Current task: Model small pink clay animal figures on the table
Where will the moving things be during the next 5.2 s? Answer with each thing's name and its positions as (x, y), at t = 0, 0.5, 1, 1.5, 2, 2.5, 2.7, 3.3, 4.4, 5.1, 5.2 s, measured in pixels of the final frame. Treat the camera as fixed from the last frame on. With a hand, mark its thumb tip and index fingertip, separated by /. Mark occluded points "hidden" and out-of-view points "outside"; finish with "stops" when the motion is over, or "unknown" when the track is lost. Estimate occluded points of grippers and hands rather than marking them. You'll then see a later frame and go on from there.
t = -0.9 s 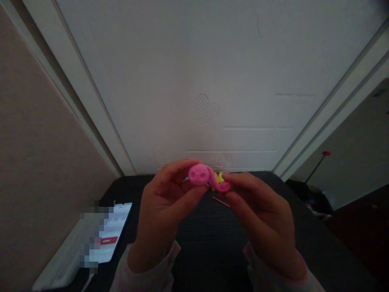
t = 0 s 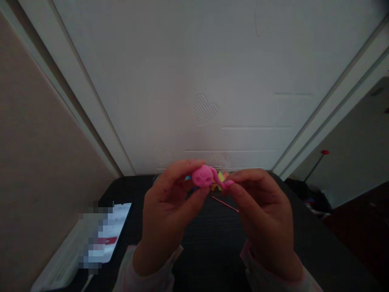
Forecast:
pink clay figure with curled tail: (210, 177) (208, 176) (213, 184) (215, 193) (215, 191) (215, 192) (214, 191) (215, 188) (205, 217) stops
small pink clay scrap: (184, 213) (184, 213) (184, 213) (184, 213) (184, 213) (184, 213) hidden hidden hidden (191, 212) (197, 216)
left hand: (207, 190)/(203, 167) (205, 188)/(198, 164) (213, 198)/(206, 164) (215, 210)/(215, 187) (217, 207)/(211, 182) (217, 205)/(211, 185) (215, 205)/(209, 185) (211, 199)/(206, 174) (204, 223)/(203, 209) (194, 216)/(193, 208) (199, 218)/(195, 209)
right hand: (228, 188)/(232, 182) (247, 186)/(241, 170) (223, 200)/(237, 180) (223, 205)/(236, 178) (226, 205)/(240, 179) (222, 201)/(233, 187) (222, 200)/(231, 188) (247, 198)/(256, 158) (224, 194)/(223, 189) (223, 199)/(220, 193) (208, 216)/(205, 205)

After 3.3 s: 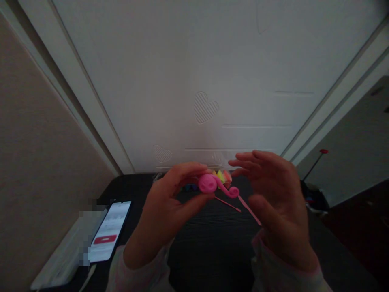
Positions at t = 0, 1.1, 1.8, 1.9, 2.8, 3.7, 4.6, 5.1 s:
pink clay figure with curled tail: (215, 185) (205, 214) stops
small pink clay scrap: hidden hidden (190, 210) (197, 214) (184, 209) hidden (181, 222) (181, 222)
pink clay strip: hidden hidden hidden hidden (224, 212) (210, 202) hidden hidden
left hand: (212, 196)/(207, 171) (203, 221)/(203, 207) (194, 213)/(193, 206) (198, 216)/(195, 207) (188, 204)/(186, 203) (189, 207)/(191, 203) (189, 239)/(207, 224) unknown
right hand: (248, 195)/(257, 155) (223, 192)/(223, 187) (222, 197)/(220, 191) (208, 213)/(205, 203) (221, 209)/(218, 210) (212, 203)/(210, 200) (190, 276)/(191, 226) outside/(192, 254)

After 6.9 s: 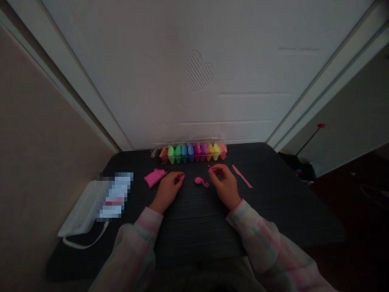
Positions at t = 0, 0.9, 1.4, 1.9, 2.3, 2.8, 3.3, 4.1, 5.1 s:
small pink clay scrap: (182, 177) (193, 187) (194, 198) (182, 176) hidden hidden hidden hidden hidden
pink clay strip: (212, 170) (200, 188) (227, 166) (219, 166) (217, 169) (215, 167) (215, 172) (217, 173) (212, 173)
left hand: (185, 180)/(186, 176) (197, 190)/(194, 183) (198, 200)/(195, 195) (183, 178)/(186, 177) (183, 179)/(185, 178) (182, 176)/(183, 175) (180, 174)/(182, 173) stops
right hand: (211, 171)/(211, 170) (198, 192)/(194, 188) (224, 166)/(224, 164) (217, 166)/(217, 166) (216, 167)/(213, 164) (212, 170)/(212, 162) (210, 171)/(217, 171) (212, 171)/(218, 178) (211, 170)/(212, 171)

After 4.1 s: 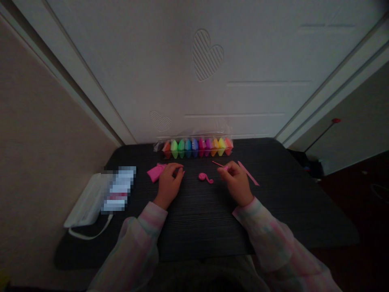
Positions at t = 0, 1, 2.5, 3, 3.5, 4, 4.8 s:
left hand: (181, 169)/(183, 169) (181, 168)/(183, 168) (178, 209)/(192, 186) (180, 208)/(189, 179) (193, 235)/(205, 193) (179, 221)/(197, 188) (192, 217)/(208, 190)
right hand: (217, 167)/(223, 175) (216, 166)/(217, 167) (217, 202)/(211, 182) (230, 208)/(218, 181) (248, 227)/(225, 184) (233, 224)/(217, 188) (229, 211)/(219, 188)

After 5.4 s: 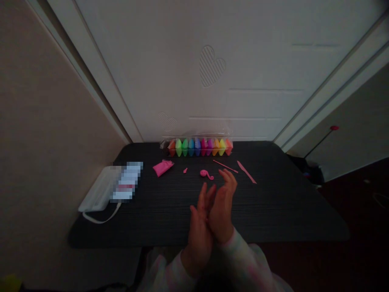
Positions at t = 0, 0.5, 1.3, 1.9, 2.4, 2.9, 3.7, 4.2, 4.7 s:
pink clay strip: hidden (190, 192) (203, 201) (204, 210) hidden hidden hidden hidden hidden
left hand: (189, 198)/(204, 185) (186, 183)/(194, 177) (199, 203)/(204, 203) (188, 200)/(191, 195) (171, 196)/(174, 191) stops
right hand: (223, 190)/(217, 175) (232, 185)/(230, 180) (215, 205)/(210, 199) (194, 184)/(189, 180) (190, 190)/(186, 185) (186, 195)/(182, 191) (185, 194)/(181, 189) (183, 193)/(180, 188) (180, 196)/(177, 192)

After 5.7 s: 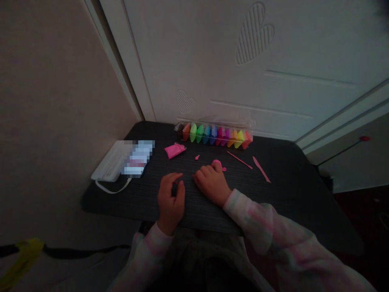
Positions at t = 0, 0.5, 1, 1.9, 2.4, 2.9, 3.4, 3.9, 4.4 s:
left hand: (180, 182)/(182, 176) (180, 182)/(183, 176) (181, 182)/(183, 176) (182, 182)/(185, 176) (182, 182)/(184, 176) (182, 182)/(184, 176) (182, 183)/(183, 176) (183, 182)/(185, 175) (203, 197)/(204, 195)
right hand: (193, 179)/(196, 181) (190, 180)/(194, 182) (185, 186)/(189, 186) (193, 179)/(197, 179) (191, 180)/(196, 178) (189, 179)/(194, 176) (183, 187)/(188, 182) (224, 153)/(220, 155) (258, 171)/(259, 170)

